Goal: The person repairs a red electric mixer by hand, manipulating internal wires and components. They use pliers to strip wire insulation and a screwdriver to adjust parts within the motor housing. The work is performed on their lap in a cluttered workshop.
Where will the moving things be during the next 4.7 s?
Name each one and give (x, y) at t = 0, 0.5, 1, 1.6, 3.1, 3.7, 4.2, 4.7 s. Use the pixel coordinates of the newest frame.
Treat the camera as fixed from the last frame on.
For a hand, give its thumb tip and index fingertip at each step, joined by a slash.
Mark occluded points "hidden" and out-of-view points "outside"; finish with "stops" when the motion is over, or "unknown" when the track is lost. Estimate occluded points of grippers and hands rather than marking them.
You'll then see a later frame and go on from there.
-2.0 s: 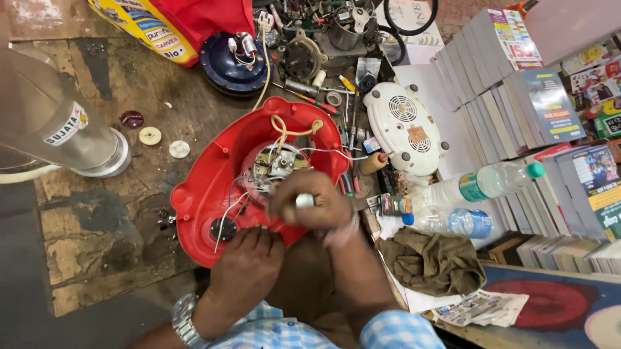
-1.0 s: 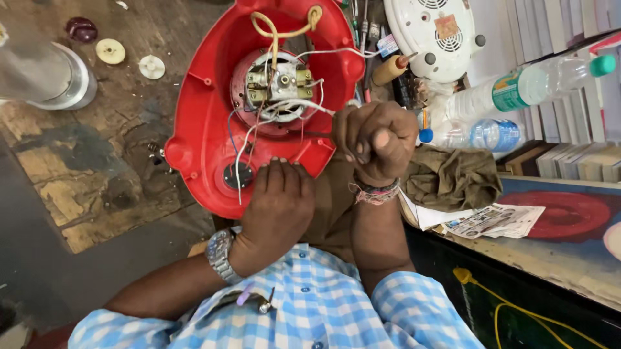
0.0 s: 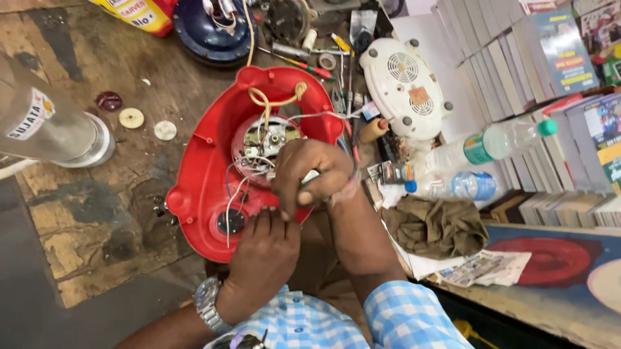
red mixer housing with motor and wires: (254, 160) (256, 157) (256, 159) (254, 158) (256, 157) (273, 151) (283, 148) (283, 153)
orange-handled screwdriver: hidden hidden hidden hidden (333, 196) (413, 151) (360, 155) (360, 155)
left hand: (288, 233)/(283, 214) (284, 230)/(279, 219) (283, 231)/(279, 215) (284, 234)/(280, 216) (292, 237)/(281, 223) (209, 172)/(214, 157) (245, 192)/(241, 174) (244, 196)/(238, 178)
right hand: (296, 195)/(285, 205) (303, 186)/(291, 193) (332, 183)/(316, 170) (315, 163)/(298, 156) (328, 191)/(344, 161) (406, 144)/(420, 136) (402, 121)/(404, 110) (384, 204)/(409, 167)

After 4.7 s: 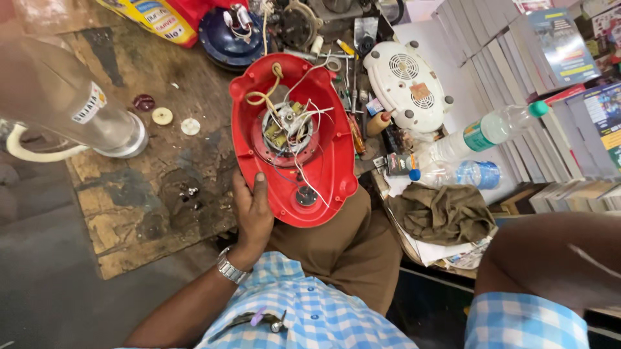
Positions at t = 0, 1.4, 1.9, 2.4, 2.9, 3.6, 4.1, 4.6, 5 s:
left hand: (259, 177)/(253, 163) (266, 181)/(239, 153) (264, 177)/(259, 147) (273, 167)/(267, 143) (246, 139)/(238, 134) (263, 155)/(257, 144) (263, 157)/(259, 131) (276, 145)/(287, 137) (239, 146)/(258, 134)
right hand: (376, 161)/(395, 126) (472, 156)/(528, 113) (336, 170)/(332, 158) (346, 154)/(342, 141) (318, 151)/(317, 139) (286, 152)/(298, 140) (352, 152)/(350, 144) (368, 124)/(364, 124) (367, 125)/(364, 124)

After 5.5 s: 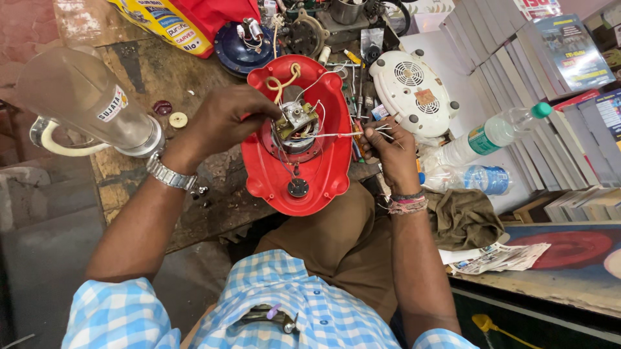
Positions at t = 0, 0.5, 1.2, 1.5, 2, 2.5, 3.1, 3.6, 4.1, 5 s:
left hand: (263, 122)/(275, 112) (200, 85)/(194, 68) (199, 118)/(197, 103) (188, 127)/(173, 110) (268, 178)/(272, 164) (270, 162)/(267, 151) (276, 189)/(284, 174) (274, 166)/(272, 157) (281, 190)/(288, 184) (238, 147)/(232, 130)
right hand: (369, 130)/(367, 128) (368, 132)/(365, 132) (383, 136)/(380, 131) (447, 130)/(462, 120) (329, 167)/(317, 151) (310, 191)/(307, 184) (310, 191)/(309, 182) (325, 193)/(326, 182) (336, 185)/(337, 178) (306, 194)/(308, 187)

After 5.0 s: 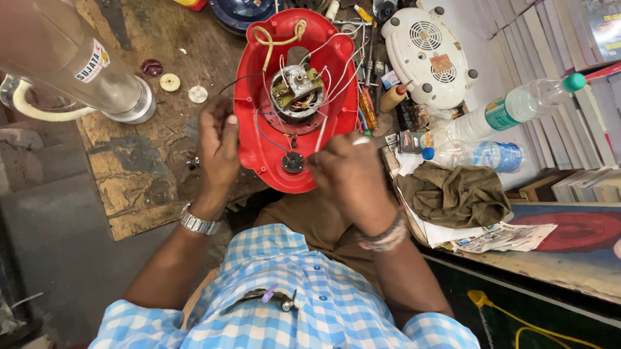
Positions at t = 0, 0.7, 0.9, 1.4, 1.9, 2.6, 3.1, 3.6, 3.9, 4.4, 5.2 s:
red mixer housing with motor and wires: (296, 101) (297, 102) (298, 102) (301, 83) stops
left hand: (235, 115)/(228, 96) (241, 118)/(241, 98) (242, 117)/(239, 91) (263, 115)/(238, 88) (289, 140)/(290, 131) (294, 144)/(299, 133) (298, 144)/(302, 133) (298, 143)/(299, 133) (297, 138)/(301, 127) (309, 133)/(304, 126) (306, 127)/(298, 125)
right hand: (308, 169)/(311, 162) (286, 160)/(292, 157) (286, 160)/(292, 157) (316, 144)/(317, 136) (329, 126)/(332, 121) (331, 126)/(333, 119) (332, 127)/(333, 120) (334, 142)/(329, 133) (328, 135)/(330, 124) (343, 107)/(363, 88) (321, 148)/(324, 139)

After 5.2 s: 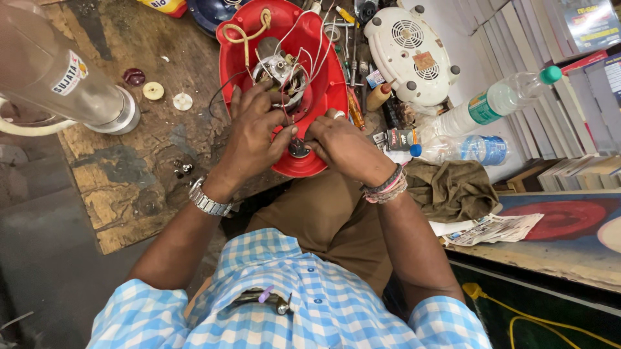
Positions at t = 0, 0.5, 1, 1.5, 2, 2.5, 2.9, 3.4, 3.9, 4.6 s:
left hand: (293, 130)/(284, 128) (295, 131)/(286, 130) (292, 144)/(284, 140) (290, 143)/(280, 144) (285, 134)/(277, 134) (285, 130)/(282, 124) (283, 129)/(280, 123) (287, 125)/(282, 117) (289, 123)/(283, 114) (294, 130)/(286, 121)
right hand: (309, 150)/(311, 141) (313, 152)/(312, 142) (319, 147)/(307, 134) (312, 135)/(319, 130) (313, 146)/(304, 137) (311, 146)/(308, 139) (307, 141)/(310, 134) (311, 143)/(311, 135) (310, 139)/(311, 131) (318, 121)/(321, 118)

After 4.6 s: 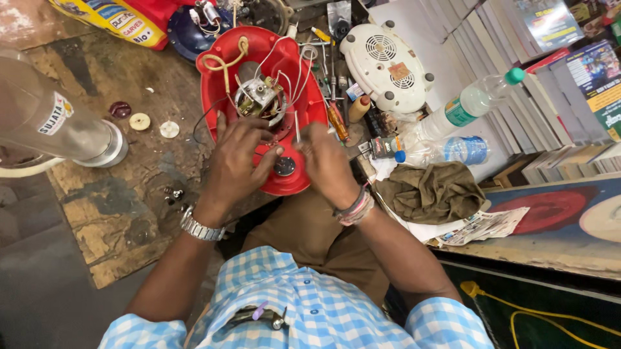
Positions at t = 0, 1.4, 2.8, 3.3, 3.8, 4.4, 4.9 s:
left hand: (279, 149)/(270, 140) (250, 133)/(249, 122) (251, 141)/(254, 126) (247, 132)/(250, 119) (255, 131)/(255, 122) stops
right hand: (301, 138)/(304, 134) (281, 166)/(288, 159) (271, 152)/(283, 150) (340, 117)/(346, 120) (336, 111)/(339, 108) (271, 167)/(278, 164) (271, 164)/(278, 161)

